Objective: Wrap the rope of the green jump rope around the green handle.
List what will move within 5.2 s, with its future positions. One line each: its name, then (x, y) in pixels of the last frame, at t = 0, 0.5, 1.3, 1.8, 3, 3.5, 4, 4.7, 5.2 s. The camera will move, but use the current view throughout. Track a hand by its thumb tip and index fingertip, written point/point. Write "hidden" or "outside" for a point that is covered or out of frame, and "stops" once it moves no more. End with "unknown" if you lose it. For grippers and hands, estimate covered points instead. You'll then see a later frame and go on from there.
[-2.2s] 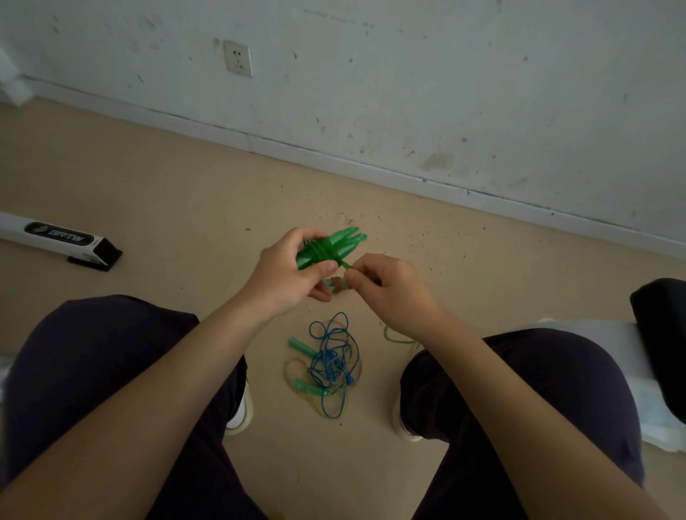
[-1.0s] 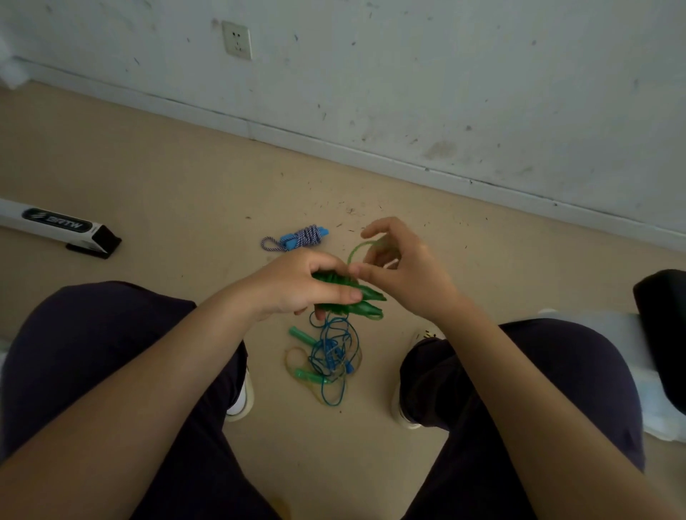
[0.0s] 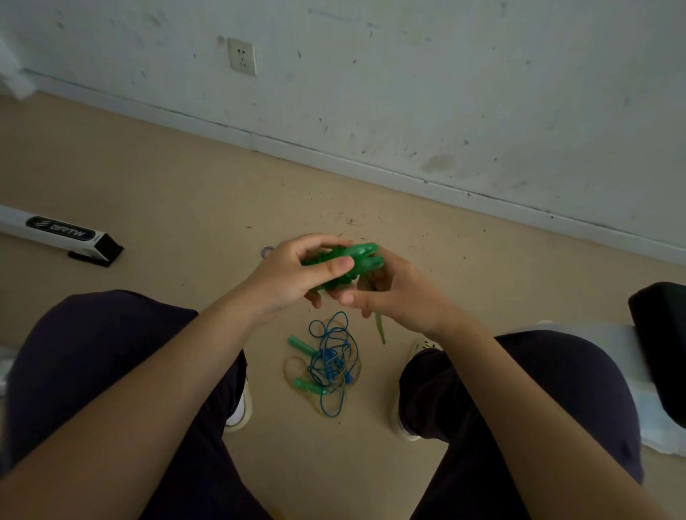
green jump rope with green handles: (345, 263) (324, 239) (336, 287) (345, 301) (343, 299) (344, 298) (334, 265) (333, 249) (336, 256)
left hand: (353, 261)/(355, 245) (340, 254)/(331, 228) (353, 306)/(357, 285) (368, 306)/(367, 302) (367, 304)/(365, 298) (367, 304)/(366, 296) (355, 272)/(346, 253) (351, 256)/(347, 240) (356, 265)/(347, 239)
right hand: (335, 296)/(341, 262) (358, 270)/(353, 286) (350, 281)/(352, 281) (356, 269)/(359, 273) (357, 267)/(354, 259) (362, 254)/(357, 244) (381, 243)/(381, 243) (371, 247)/(374, 252) (365, 252)/(375, 258)

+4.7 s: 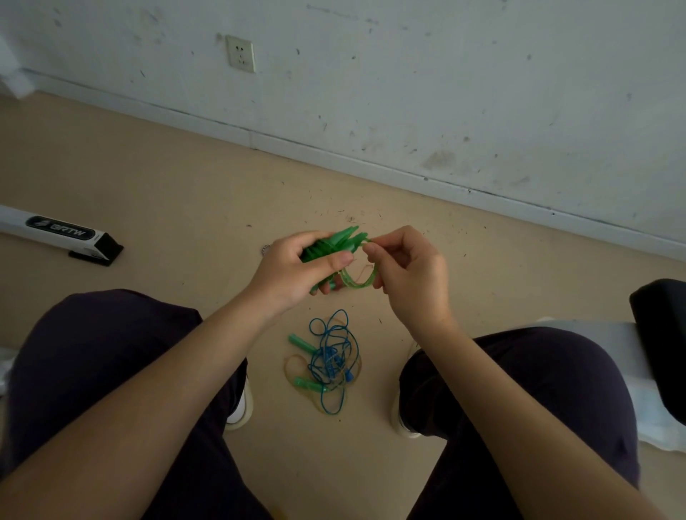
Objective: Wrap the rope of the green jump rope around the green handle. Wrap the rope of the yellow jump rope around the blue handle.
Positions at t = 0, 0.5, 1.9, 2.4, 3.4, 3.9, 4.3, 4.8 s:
green jump rope with green handles: (331, 248) (334, 254) (339, 284) (339, 297) (338, 237) (334, 280) (319, 261) (319, 261)
left hand: (349, 254)/(345, 238) (354, 264)/(345, 237) (353, 300)/(350, 280) (356, 307)/(350, 298) (358, 240)/(346, 235) (340, 276)/(327, 279) (319, 277)/(300, 275) (339, 320)/(334, 320)
right hand: (369, 246)/(372, 250) (363, 250)/(374, 257) (387, 244)/(386, 246) (356, 261)/(368, 267) (388, 181)/(407, 207) (364, 259)/(365, 267) (343, 270)/(360, 267) (336, 313)/(334, 321)

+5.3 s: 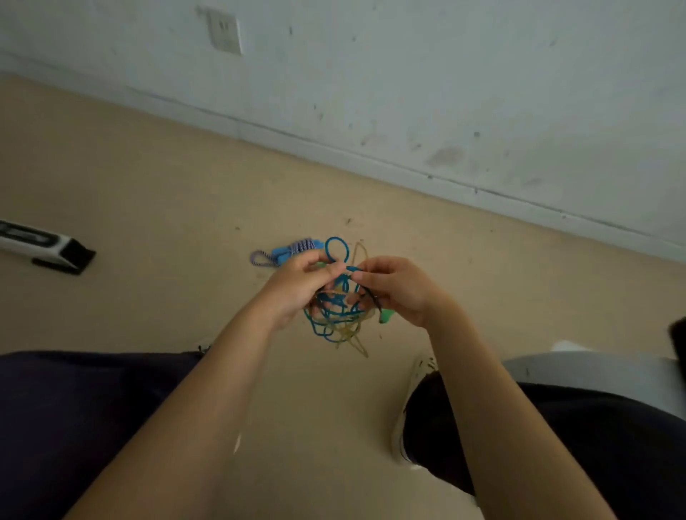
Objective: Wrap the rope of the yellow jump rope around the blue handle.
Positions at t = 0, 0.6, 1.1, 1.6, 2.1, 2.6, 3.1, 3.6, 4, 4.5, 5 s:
yellow jump rope with blue handles: (343, 306) (368, 459) (313, 379) (297, 357) (294, 360) (279, 388) (274, 382) (297, 384) (296, 380) (303, 363) (315, 350)
blue jump rope with green handles: (337, 302) outside (313, 441) (303, 421) (304, 434) (278, 441) (299, 407) (288, 416) (306, 409) (286, 407) (301, 402)
left hand: (342, 266)/(340, 269) (355, 402)/(334, 306) (350, 361)/(344, 369) (348, 306)/(356, 329) (321, 321)/(313, 353) (356, 338)/(355, 358) (326, 314)/(322, 347) (340, 323)/(340, 355) (333, 315)/(335, 341) (328, 315)/(327, 304) (328, 295)/(316, 298)
right hand: (351, 279)/(352, 280) (401, 302)/(390, 316) (406, 262)/(400, 290) (368, 299)/(376, 277) (414, 270)/(410, 271) (353, 344)/(358, 337) (365, 335)/(372, 290) (369, 302)/(379, 307) (358, 331)/(372, 299) (394, 277)/(390, 284) (355, 326)/(364, 313)

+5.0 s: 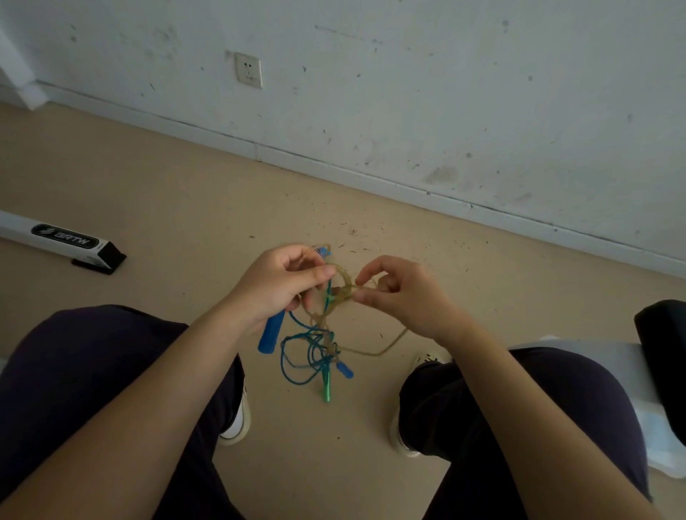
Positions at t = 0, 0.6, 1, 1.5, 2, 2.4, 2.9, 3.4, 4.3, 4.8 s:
yellow jump rope with blue handles: (322, 308) (325, 303) (337, 313) (332, 311) (329, 303) (327, 313) (311, 304) (329, 308) (322, 313) (324, 303)
blue jump rope with green handles: (310, 352) (312, 349) (316, 345) (324, 371) (312, 379) (319, 367) (306, 372) (316, 367) (315, 365) (307, 368)
left hand: (332, 269)/(323, 271) (316, 261)/(312, 261) (353, 297)/(342, 285) (350, 294)/(346, 290) (325, 261)/(325, 263) (337, 271)/(337, 271) (314, 263)/(320, 256) (331, 278)/(331, 270) (331, 270)/(349, 274) (316, 249)/(331, 250)
right hand: (353, 293)/(360, 284) (372, 273)/(376, 280) (368, 267)/(369, 291) (385, 254)/(381, 277) (360, 285)/(365, 287) (347, 299)/(353, 283) (373, 284)/(367, 279) (356, 293)/(362, 294) (351, 296)/(371, 255) (350, 312)/(356, 287)

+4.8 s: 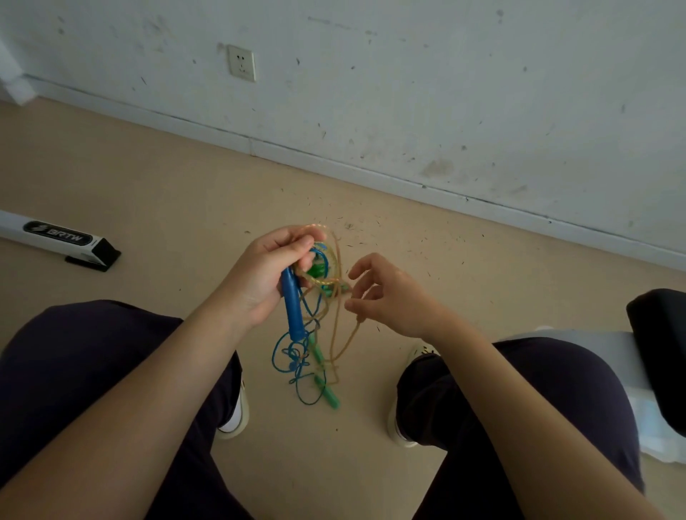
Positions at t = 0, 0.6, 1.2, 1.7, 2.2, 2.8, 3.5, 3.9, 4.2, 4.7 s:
yellow jump rope with blue handles: (319, 295) (324, 304) (309, 295) (303, 286) (313, 295) (319, 305) (325, 313) (332, 307) (308, 319) (294, 326)
left hand: (311, 242)/(326, 242) (322, 265)/(328, 260) (304, 254)/(302, 253) (300, 249)/(300, 249) (320, 254)/(335, 257) (314, 254)/(328, 258) (333, 274)/(342, 290) (319, 273)/(323, 290) (339, 279)/(341, 296) (339, 280)/(342, 296)
right hand: (346, 304)/(352, 279) (360, 285)/(357, 295) (371, 276)/(366, 270) (366, 269)/(370, 271) (354, 275)/(351, 270) (365, 274)/(363, 278) (378, 252)/(372, 244) (392, 241)/(395, 240) (336, 293)/(345, 274) (337, 290)/(343, 282)

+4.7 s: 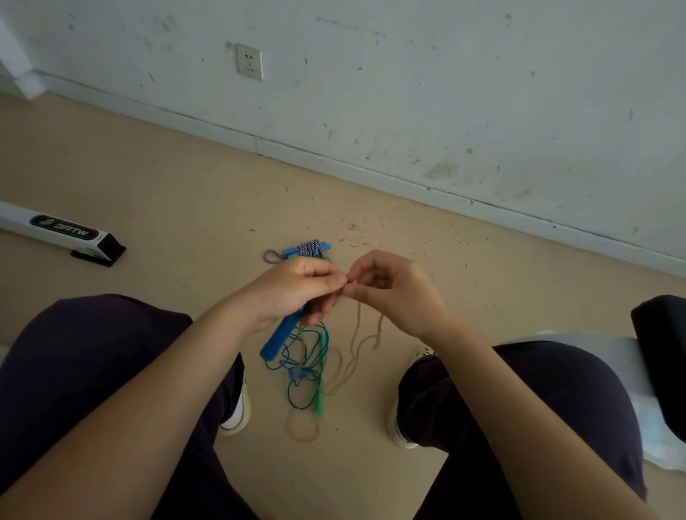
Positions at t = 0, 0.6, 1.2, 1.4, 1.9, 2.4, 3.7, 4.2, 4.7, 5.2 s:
yellow jump rope with blue handles: (300, 324) (301, 314) (302, 314) (299, 323) (304, 330) (331, 295) (348, 311) (349, 293) (350, 274) (360, 286)
left hand: (345, 279)/(348, 295) (342, 273)/(347, 289) (338, 270)/(344, 287) (347, 273)/(354, 292) (354, 283)/(355, 298) (354, 302)/(351, 299) (360, 332)/(353, 324) (354, 287)/(343, 292) (352, 276)/(348, 280) (359, 279)/(364, 287)
right hand: (343, 289)/(350, 281) (362, 273)/(365, 267) (381, 254)/(385, 248) (354, 281)/(359, 264) (354, 274)/(354, 271) (360, 272)/(359, 270) (348, 291)/(347, 289) (358, 267)/(355, 267) (361, 259)/(351, 254) (359, 263)/(358, 265)

